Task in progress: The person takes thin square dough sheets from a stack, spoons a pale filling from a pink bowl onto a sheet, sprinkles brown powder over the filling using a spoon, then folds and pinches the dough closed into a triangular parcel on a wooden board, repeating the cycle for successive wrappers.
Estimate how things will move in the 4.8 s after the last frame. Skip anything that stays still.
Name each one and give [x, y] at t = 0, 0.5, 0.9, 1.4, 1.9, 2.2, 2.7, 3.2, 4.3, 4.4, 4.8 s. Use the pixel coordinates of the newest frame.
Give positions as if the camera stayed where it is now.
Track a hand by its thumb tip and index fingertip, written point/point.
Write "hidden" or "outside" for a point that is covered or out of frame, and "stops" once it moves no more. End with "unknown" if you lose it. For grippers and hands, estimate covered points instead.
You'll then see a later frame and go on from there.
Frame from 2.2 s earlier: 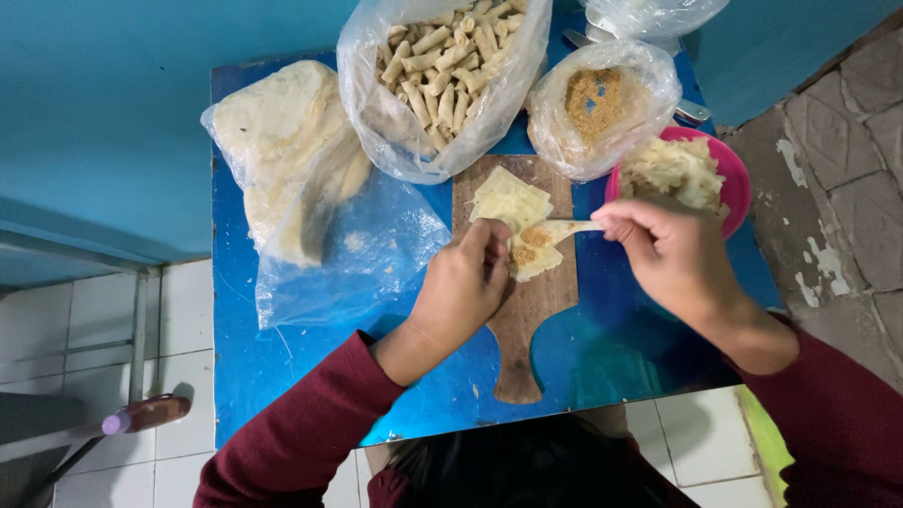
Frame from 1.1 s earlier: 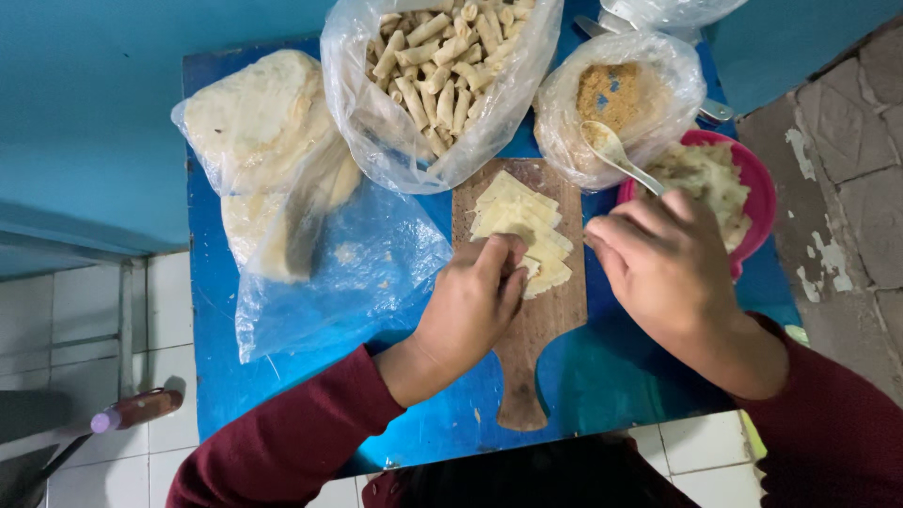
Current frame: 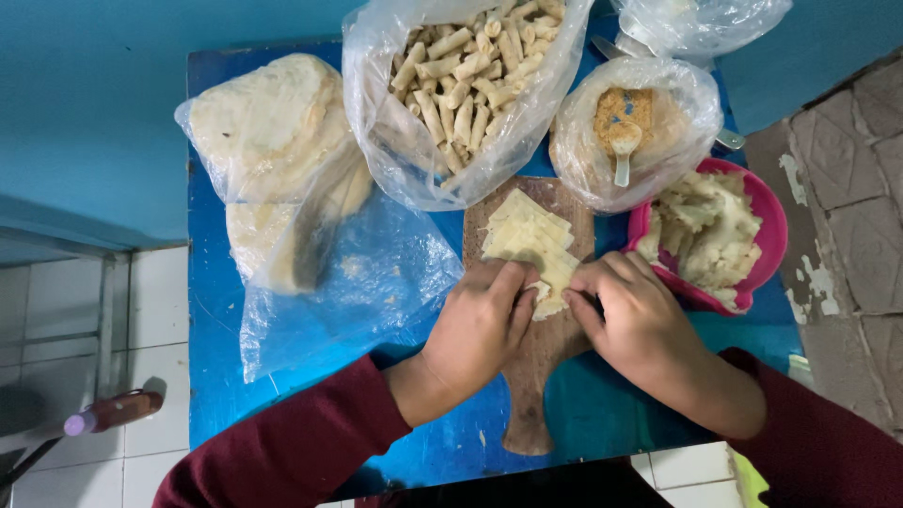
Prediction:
thin square dough wrapper: [550, 286] [546, 293] [543, 303] [534, 296] [536, 279] [529, 283] [534, 283] [525, 275] [530, 274] [530, 272] [523, 264]
left hand: [534, 294]/[529, 280] [530, 299]/[526, 281] [522, 308]/[530, 292] [525, 315]/[520, 291] [520, 278]/[517, 271] [508, 298]/[526, 275] [509, 300]/[520, 286] [510, 292]/[514, 268] [506, 282]/[518, 263] [502, 279]/[515, 260] [504, 284]/[511, 268]
right hand: [570, 298]/[580, 285] [562, 295]/[573, 275] [565, 292]/[566, 273] [552, 299]/[546, 286] [547, 285]/[553, 266] [555, 293]/[542, 273] [542, 289]/[542, 274] [543, 285]/[540, 271] [543, 277]/[544, 267] [544, 272]/[543, 262] [538, 270]/[537, 258]

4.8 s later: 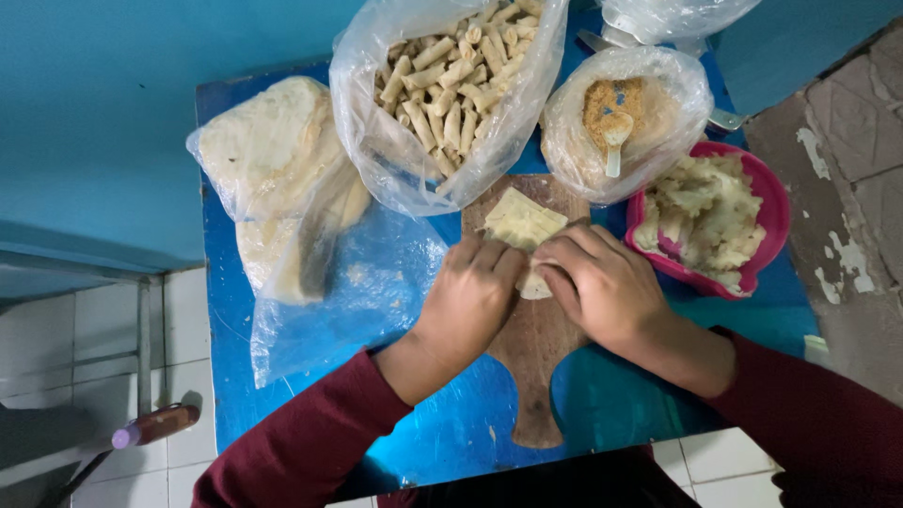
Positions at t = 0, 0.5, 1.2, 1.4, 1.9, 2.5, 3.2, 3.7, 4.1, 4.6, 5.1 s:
small white plastic spoon: [615, 143] [615, 143] [615, 143] [615, 143] [637, 112] [644, 105] [655, 103] [656, 110] [633, 171] [563, 249] [624, 135]
thin square dough wrapper: [529, 261] [520, 241] [508, 199] hidden hidden hidden hidden hidden hidden hidden hidden
left hand: [512, 282]/[518, 265] [502, 267]/[510, 238] [501, 228]/[509, 207] [442, 114]/[445, 56] [495, 254]/[485, 248] [513, 261]/[501, 253] [514, 257]/[507, 241] [513, 257]/[508, 241] [511, 254]/[506, 239] [512, 253]/[507, 231] [519, 245]/[516, 224]
right hand: [544, 265]/[542, 254] [548, 264]/[530, 240] [605, 197]/[592, 176] [619, 169]/[589, 148] [637, 96]/[643, 89] [645, 81]/[646, 81] [681, 73]/[670, 78] [688, 70]/[677, 76] [683, 149]/[664, 154] [593, 268]/[586, 255] [635, 175]/[633, 150]

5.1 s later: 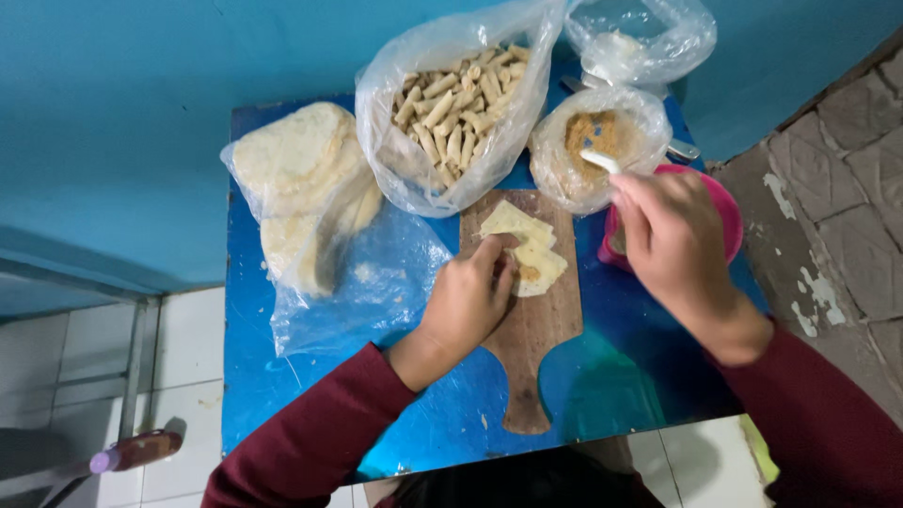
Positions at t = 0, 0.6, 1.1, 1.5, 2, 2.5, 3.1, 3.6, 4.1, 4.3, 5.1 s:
thin square dough wrapper: [535, 270] [534, 272] [532, 274] [532, 281] [534, 277] [534, 270] [531, 267] [527, 259] [525, 253] [523, 251] [516, 232]
left hand: [512, 263]/[510, 244] [518, 277]/[524, 251] [521, 282]/[526, 261] [515, 301]/[525, 282] [526, 300]/[521, 278] [522, 277]/[521, 262] [512, 290]/[516, 275] [510, 270]/[513, 264] [514, 270]/[515, 262] [514, 272]/[512, 258] [496, 261]/[474, 231]
right hand: [615, 200]/[613, 178] [556, 278]/[558, 270] [551, 280]/[558, 258] [543, 286]/[550, 266] [545, 284]/[547, 275] [544, 288]/[553, 268] [548, 280]/[534, 266] [532, 271]/[534, 260] [537, 266]/[532, 258] [538, 267]/[533, 256] [528, 248]/[527, 234]

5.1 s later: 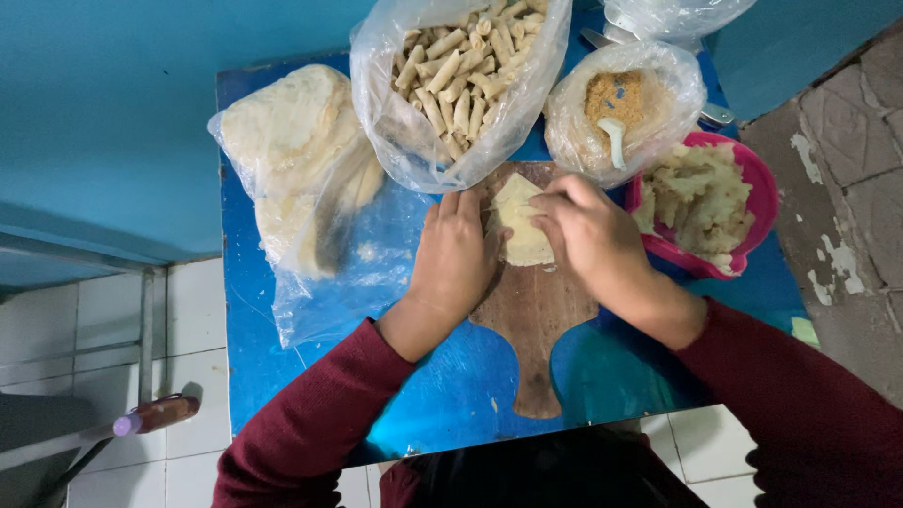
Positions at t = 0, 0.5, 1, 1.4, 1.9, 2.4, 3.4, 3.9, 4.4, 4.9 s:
small white plastic spoon: [615, 138] [615, 138] [615, 138] [632, 93] [641, 99] [652, 117] [559, 274] [568, 294] [571, 290] [631, 168]
thin square dough wrapper: [528, 209] [505, 135] hidden hidden hidden hidden hidden hidden hidden hidden
thin square dough wrapper: hidden [544, 234] [544, 234] [544, 232] [557, 232] [526, 278] stops
small stack of dough sheets: [521, 229] [521, 229] [521, 229] [544, 213] [556, 212] [523, 252] [515, 247] stops
left hand: [504, 233]/[481, 201] [512, 219]/[503, 197] [517, 205]/[501, 203] [515, 203]/[510, 177] [552, 206]/[550, 172] [505, 260]/[496, 222] [491, 294]/[475, 281] [497, 296]/[485, 279] [490, 307]/[499, 268] [474, 300]/[477, 287]
right hand: [538, 220]/[537, 205] [517, 147]/[516, 121] [636, 134]/[595, 135] [617, 97]/[610, 90] [657, 57]/[644, 57] [695, 87]/[682, 91] [599, 280]/[583, 273] [607, 300]/[592, 295] [606, 295]/[593, 288] [667, 204]/[656, 190]

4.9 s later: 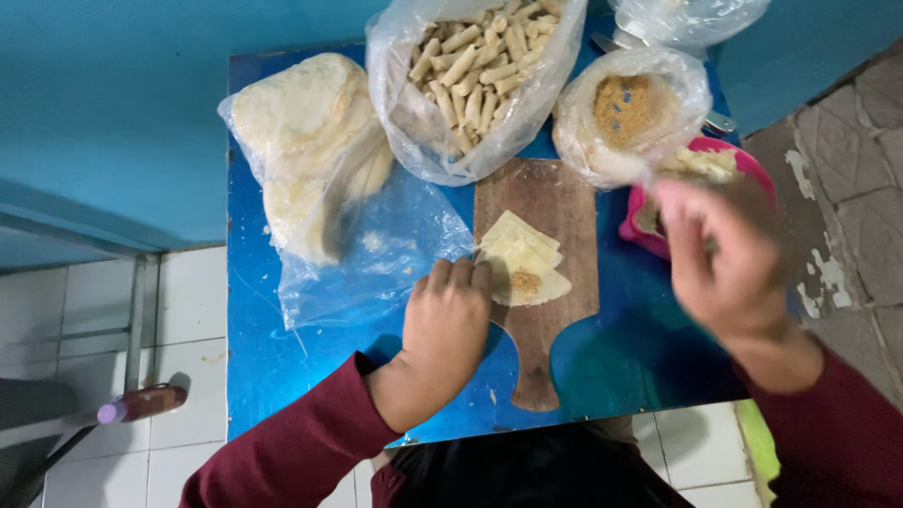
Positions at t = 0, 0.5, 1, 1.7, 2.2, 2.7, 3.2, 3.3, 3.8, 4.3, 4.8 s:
small white plastic spoon: [635, 172] [614, 133] stops
left hand: [473, 297]/[477, 284] [487, 306]/[481, 291] [519, 300]/[517, 278] [508, 308]/[519, 289] [514, 321]/[513, 287] [512, 288]/[504, 285] [507, 299]/[507, 288] [504, 297]/[512, 281] [511, 285]/[513, 271] stops
right hand: [668, 208]/[658, 194] [565, 268]/[575, 260] [551, 293]/[560, 283] [545, 285]/[546, 278] [541, 305]/[532, 288] [531, 286]/[546, 277] [537, 288]/[530, 280] [537, 281]/[533, 274] [536, 272]/[534, 262] [529, 287]/[531, 274] [527, 286]/[531, 273]

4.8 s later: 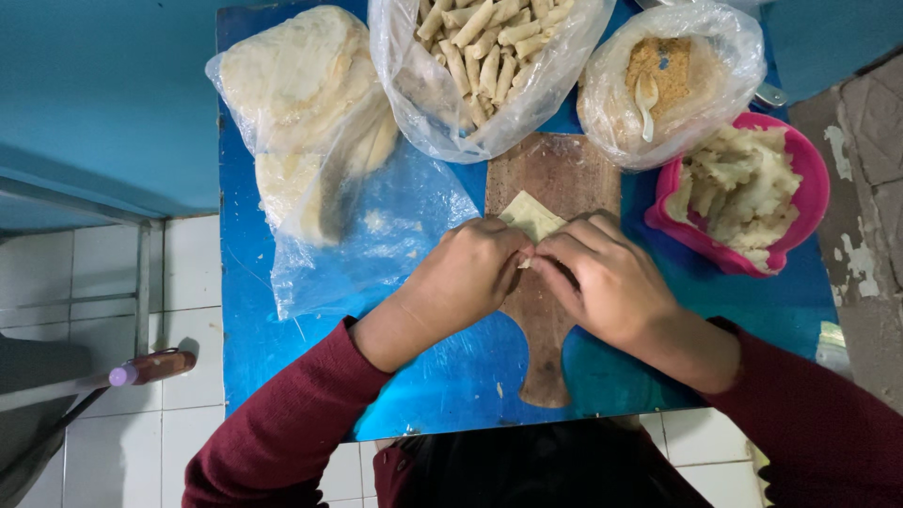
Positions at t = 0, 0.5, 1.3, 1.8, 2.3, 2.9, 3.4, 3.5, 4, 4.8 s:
small white plastic spoon: [646, 106] [646, 106] [646, 106] [646, 106] [646, 106] [646, 106] [646, 106] [646, 106] [646, 106] [692, 72]
thin square dough wrapper: [526, 260] [535, 262] [536, 261] [538, 252] [535, 237] [526, 201] [533, 204] [550, 230] hidden hidden
left hand: [523, 260]/[523, 253] [521, 257]/[524, 251] [527, 257]/[524, 252] [520, 268]/[524, 248] [507, 270]/[514, 249] [512, 249]/[517, 213] [530, 256]/[537, 231] [536, 262]/[536, 241] [467, 95]/[483, 19] [518, 244]/[492, 253]
right hand: [538, 268]/[543, 255] [532, 274]/[539, 249] [557, 263]/[547, 251] [560, 260]/[547, 245] [553, 253]/[542, 235] [556, 224]/[534, 198] [554, 228]/[547, 194] [570, 222]/[564, 191] [642, 120]/[616, 108] [689, 54]/[683, 40]

